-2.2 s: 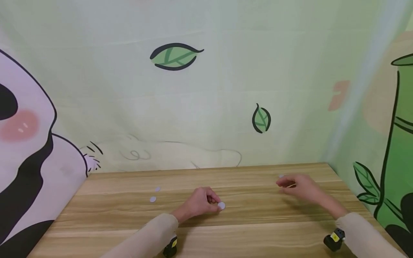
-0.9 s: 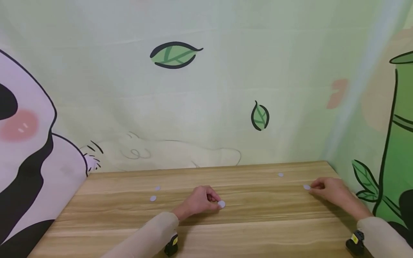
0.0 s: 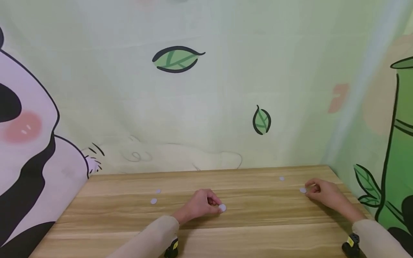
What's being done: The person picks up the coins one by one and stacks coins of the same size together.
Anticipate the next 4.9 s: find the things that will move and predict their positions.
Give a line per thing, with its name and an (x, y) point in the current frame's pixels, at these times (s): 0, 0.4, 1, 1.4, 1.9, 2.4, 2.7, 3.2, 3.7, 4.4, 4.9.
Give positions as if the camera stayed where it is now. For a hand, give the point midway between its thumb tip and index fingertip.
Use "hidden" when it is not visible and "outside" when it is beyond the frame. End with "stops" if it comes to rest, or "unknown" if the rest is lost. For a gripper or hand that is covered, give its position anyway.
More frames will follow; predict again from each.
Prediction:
medium silver coin: (303, 190) (302, 190) (301, 190) (301, 190) (296, 191) (285, 193) (281, 194) (278, 194) (276, 192) (261, 195) (253, 198)
right hand: (295, 186) (293, 186) (292, 186) (292, 186) (287, 187) (277, 189) (273, 191) (271, 191) (268, 189) (255, 191) (249, 194)

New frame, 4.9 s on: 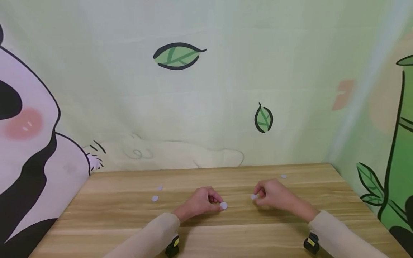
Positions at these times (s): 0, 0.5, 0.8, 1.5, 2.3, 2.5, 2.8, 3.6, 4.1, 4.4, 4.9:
medium silver coin: (254, 196) (247, 201) (242, 204) (237, 206) stops
left hand: (219, 200) (219, 200) (219, 200) (220, 200) (220, 200) (219, 200) (216, 198) (197, 191) (187, 188) (176, 187) (161, 189)
right hand: (250, 193) (243, 196) (239, 199) (234, 201) stops

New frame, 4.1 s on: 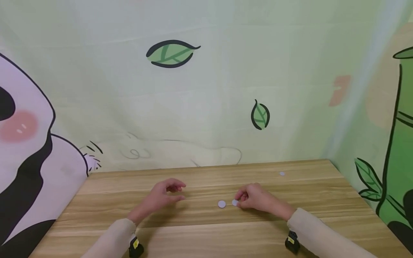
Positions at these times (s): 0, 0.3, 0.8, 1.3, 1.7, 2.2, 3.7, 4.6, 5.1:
medium silver coin: hidden hidden hidden (153, 197) (153, 198) (153, 198) (153, 198) (162, 197) (165, 197)
left hand: (184, 187) (174, 186) (159, 189) (155, 192) (154, 193) (155, 193) (155, 194) (164, 192) (167, 193)

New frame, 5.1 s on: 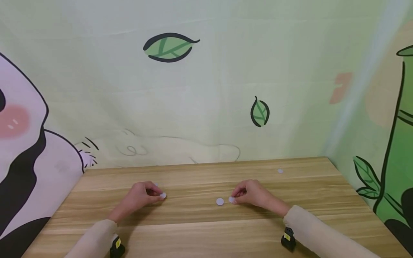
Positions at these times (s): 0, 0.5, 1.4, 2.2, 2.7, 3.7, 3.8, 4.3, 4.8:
medium silver coin: (163, 195) (168, 196) (187, 196) (210, 193) (222, 194) (228, 194) (228, 195) (231, 198) (231, 199)
left hand: (165, 190) (169, 191) (186, 191) (207, 189) (219, 190) (224, 190) (224, 191) (226, 193) (228, 194)

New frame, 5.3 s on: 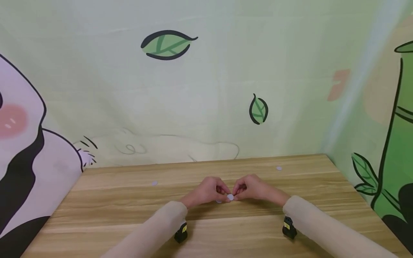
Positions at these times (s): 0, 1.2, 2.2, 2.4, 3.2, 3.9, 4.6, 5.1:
right hand: (230, 192) (242, 174) (269, 162) (271, 163) (271, 165) (269, 165) stops

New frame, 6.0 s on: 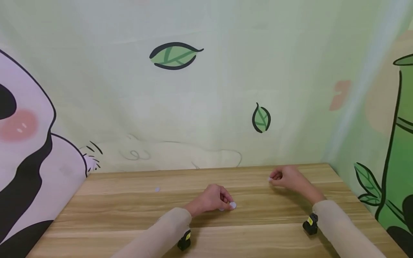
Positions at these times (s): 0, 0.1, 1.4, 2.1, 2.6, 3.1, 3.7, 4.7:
small silver coin: (270, 179) (269, 181) (253, 196) (250, 200) (248, 203) (242, 205) stops
left hand: (228, 200) (228, 200) (227, 200) (225, 201) (225, 201) (224, 201) (224, 202) (206, 184)
right hand: (263, 176) (261, 177) (248, 191) (244, 195) (242, 197) (237, 199) stops

